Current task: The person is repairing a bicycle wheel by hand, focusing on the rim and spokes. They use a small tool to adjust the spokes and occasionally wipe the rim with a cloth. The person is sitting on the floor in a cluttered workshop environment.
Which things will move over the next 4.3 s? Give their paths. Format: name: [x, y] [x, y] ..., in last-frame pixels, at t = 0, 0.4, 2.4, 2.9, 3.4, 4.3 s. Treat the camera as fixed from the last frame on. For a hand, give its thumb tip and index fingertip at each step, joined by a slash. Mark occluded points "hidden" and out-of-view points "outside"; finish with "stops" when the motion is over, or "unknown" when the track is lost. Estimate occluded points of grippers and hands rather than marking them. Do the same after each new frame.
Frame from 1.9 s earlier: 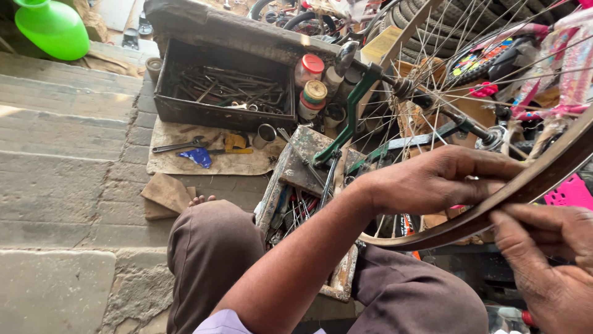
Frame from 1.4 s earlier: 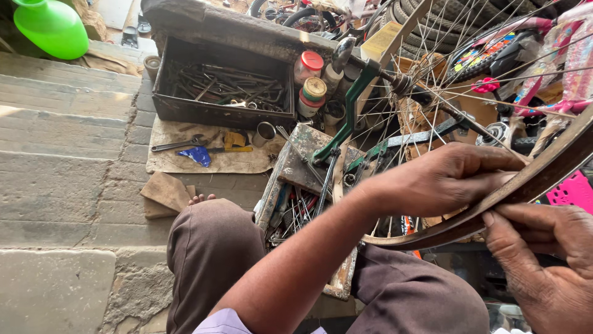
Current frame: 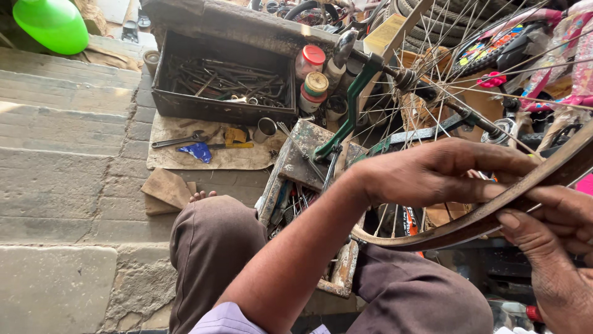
spoked bicycle wheel: [463, 116] [462, 116] hidden hidden [396, 170] [471, 133]
right hand: [499, 216]/[508, 197] [520, 210]/[514, 195] unknown

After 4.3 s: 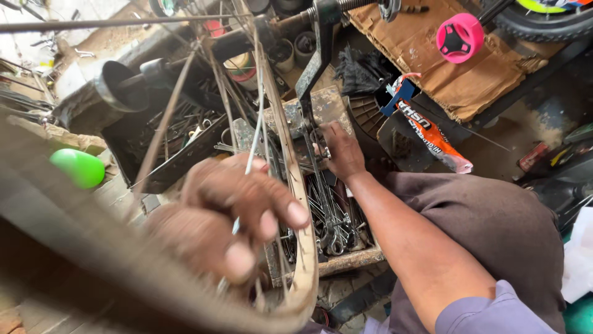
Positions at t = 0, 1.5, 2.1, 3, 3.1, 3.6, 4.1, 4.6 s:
spoked bicycle wheel: [204, 139] [201, 159] [195, 164] [188, 173] [188, 171] [194, 172] [193, 175] [192, 179]
small round metal spoke key: [321, 148] [279, 194] [279, 195] [280, 203] [282, 204] [286, 201] [295, 195] [283, 202]
left hand: [255, 260]/[269, 233] [262, 192]/[264, 182] [260, 192]/[264, 185] [265, 191]/[267, 188] [271, 193]/[270, 190] [294, 203]/[286, 197] [272, 193]/[274, 181] [270, 191]/[272, 186]
right hand: [320, 151]/[322, 126] [285, 193]/[275, 187] [284, 194]/[275, 184] [282, 205]/[274, 193] [282, 200]/[279, 183] [289, 202]/[277, 194] [292, 193]/[282, 189] [292, 204]/[279, 190]

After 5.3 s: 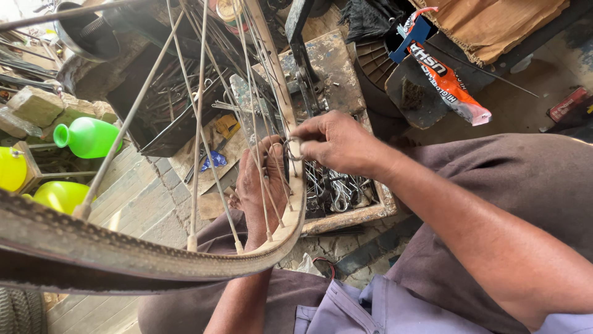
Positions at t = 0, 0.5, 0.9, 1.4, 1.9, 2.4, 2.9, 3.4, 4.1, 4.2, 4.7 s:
spoked bicycle wheel: [190, 135] [192, 133] [192, 136] [196, 133] [194, 92] [224, 77] [288, 59] [304, 53] [313, 46] [323, 41] [321, 44]
small round metal spoke key: [293, 150] [292, 158] [290, 155] [297, 163] [306, 163] hidden hidden hidden hidden hidden hidden
left hand: [276, 147]/[275, 140] [272, 146]/[275, 138] [268, 148]/[273, 138] [280, 151]/[280, 150] [301, 157]/[305, 147] [307, 185]/[301, 148] [306, 170]/[305, 144] [297, 163]/[303, 150] [318, 170]/[317, 149] [318, 160]/[304, 138] [307, 162]/[300, 142]
right hand: [297, 152]/[289, 141] [294, 151]/[283, 153] [288, 162]/[291, 159] [299, 164]/[292, 153] [310, 168]/[292, 153] [314, 164]/[296, 152] [315, 166]/[305, 145] [330, 164]/[319, 154] [323, 167]/[317, 163] [340, 165]/[330, 159] [336, 164]/[327, 156]

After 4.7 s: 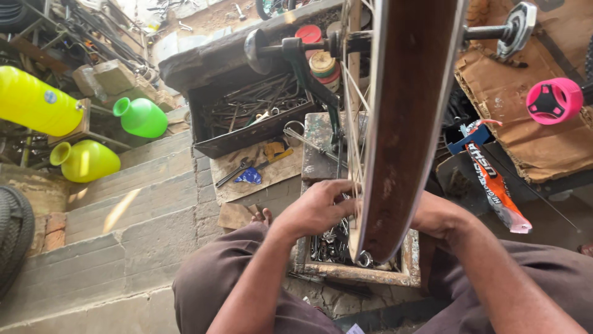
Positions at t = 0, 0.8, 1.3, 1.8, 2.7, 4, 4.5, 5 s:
spoked bicycle wheel: [403, 121] [390, 121] [404, 124] [407, 124] [373, 120] [394, 117] [410, 115] [405, 115]
left hand: [362, 205]/[358, 187] [359, 199]/[359, 184] [357, 218]/[369, 205] [380, 212]/[379, 180] [361, 198]/[356, 183] [354, 185]/[348, 156] [362, 191]/[347, 159] [352, 196]/[353, 169]
right hand: [377, 218]/[369, 209] [377, 217]/[367, 201] [391, 196]/[386, 183] [385, 186]/[384, 168] [369, 205]/[356, 190] [378, 172]/[375, 159] [381, 166]/[374, 155] [381, 166]/[374, 162]

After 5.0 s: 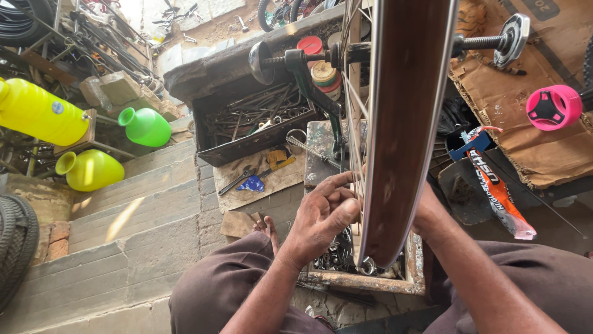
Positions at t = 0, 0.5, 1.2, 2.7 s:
spoked bicycle wheel: [403, 125] [391, 125] [379, 125] [275, 141]
left hand: [353, 204]/[353, 178] [359, 189]/[344, 161] [352, 182]/[348, 156] [320, 173]/[326, 173]
right hand: [381, 175]/[374, 171] [374, 177]/[373, 162] [375, 174]/[368, 181] [425, 135]/[414, 146]

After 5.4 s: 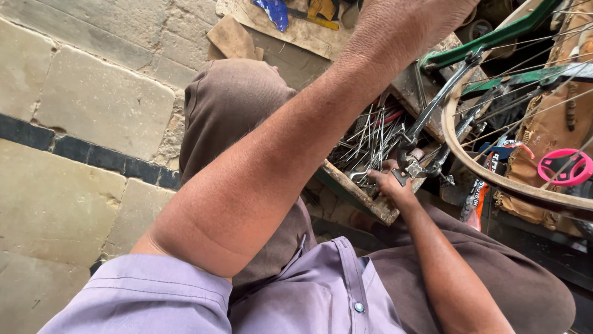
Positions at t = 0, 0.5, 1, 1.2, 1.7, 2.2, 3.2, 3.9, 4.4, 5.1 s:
spoked bicycle wheel: hidden hidden [535, 111] [533, 110] [544, 115] [589, 149] [549, 36] [585, 10] outside outside
thin silver bicycle spoke: hidden hidden hidden [352, 157] [334, 205] [397, 199] [508, 136] [493, 122] [490, 122] outside
right hand: [370, 174]/[383, 166] [399, 160]/[401, 162] [351, 154]/[357, 152] [351, 153]/[361, 150] [320, 228]/[322, 224] [356, 206]/[356, 207] [507, 144]/[506, 129] [476, 145]/[475, 131] [477, 143]/[479, 127] outside

